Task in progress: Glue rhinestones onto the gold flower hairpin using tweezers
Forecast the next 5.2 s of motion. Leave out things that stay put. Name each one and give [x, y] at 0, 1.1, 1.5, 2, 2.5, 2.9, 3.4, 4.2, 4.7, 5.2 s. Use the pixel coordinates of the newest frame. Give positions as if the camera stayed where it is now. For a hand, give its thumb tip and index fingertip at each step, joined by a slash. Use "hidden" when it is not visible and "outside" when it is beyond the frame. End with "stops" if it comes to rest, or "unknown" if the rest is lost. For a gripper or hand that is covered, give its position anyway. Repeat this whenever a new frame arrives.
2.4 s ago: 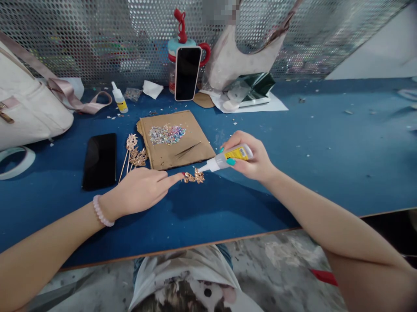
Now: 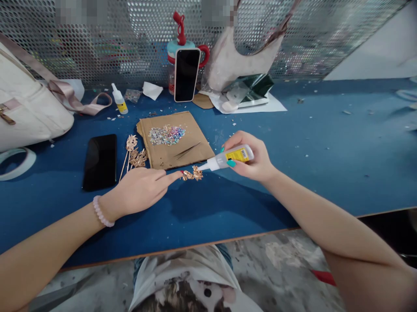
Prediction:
right hand: [226, 164]/[227, 155] [226, 167]/[227, 159] [226, 169]/[225, 161] [227, 169]/[226, 162] [229, 166]/[228, 159] [230, 164]/[231, 157] [230, 162]/[233, 155] [229, 167]/[230, 160] [226, 169]/[229, 163] [226, 169]/[227, 162]

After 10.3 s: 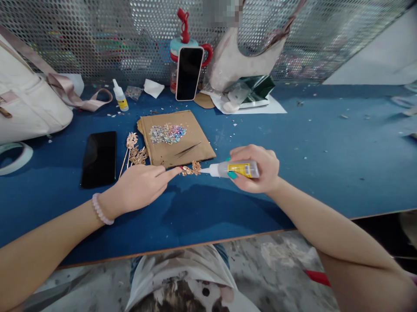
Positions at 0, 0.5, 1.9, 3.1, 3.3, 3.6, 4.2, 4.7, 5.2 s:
glue bottle with yellow label: [233, 170] [236, 168] [227, 174] [229, 175] [229, 176] [230, 177] [231, 178] [233, 175] [235, 174]
right hand: [230, 172]/[232, 170] [232, 170]/[234, 167] [223, 178]/[226, 173] [225, 179]/[226, 175] [225, 179]/[227, 176] [226, 180]/[228, 177] [228, 181]/[228, 178] [230, 177]/[232, 173] [232, 176]/[233, 173]

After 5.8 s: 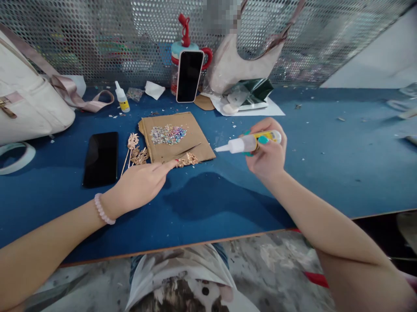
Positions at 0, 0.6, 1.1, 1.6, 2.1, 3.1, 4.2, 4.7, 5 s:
glue bottle with yellow label: [253, 142] [230, 139] [224, 166] [227, 170] [224, 141] [221, 106] [221, 111] stops
gold flower hairpin: [182, 162] [174, 152] [177, 162] [181, 166] [177, 160] [146, 149] [154, 166] [151, 162] [149, 163]
left hand: [164, 175]/[176, 162] [165, 166]/[172, 164] [172, 180]/[180, 161] [178, 181]/[188, 172] [175, 175]/[184, 168] [157, 165]/[155, 166] [161, 178]/[158, 177] [159, 177]/[157, 174] [157, 175]/[155, 176]
right hand: [255, 141]/[250, 139] [230, 153]/[228, 134] [221, 173]/[219, 162] [224, 175]/[223, 166] [220, 154]/[223, 132] [217, 116]/[220, 111] [205, 140]/[198, 133] [199, 145]/[192, 138] [201, 150]/[195, 140]

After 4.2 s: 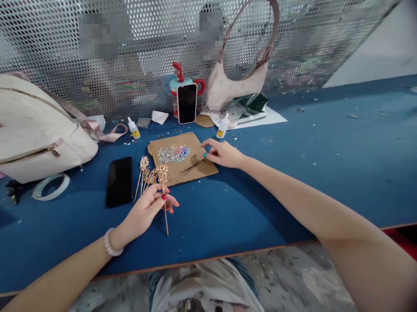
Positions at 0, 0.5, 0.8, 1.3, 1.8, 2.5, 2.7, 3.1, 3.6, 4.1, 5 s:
metal tweezers: [193, 166] [193, 166] [193, 166] [193, 166] [193, 166] [181, 162] [183, 151] [185, 158] [193, 153] [181, 136] [185, 138]
left hand: [170, 195]/[168, 194] [168, 194]/[167, 192] [167, 192]/[165, 193] [167, 189]/[166, 194] [166, 189]/[166, 195] [162, 190]/[164, 194] stops
right hand: [208, 156]/[202, 150] [203, 161]/[197, 155] [206, 165]/[200, 157] unknown

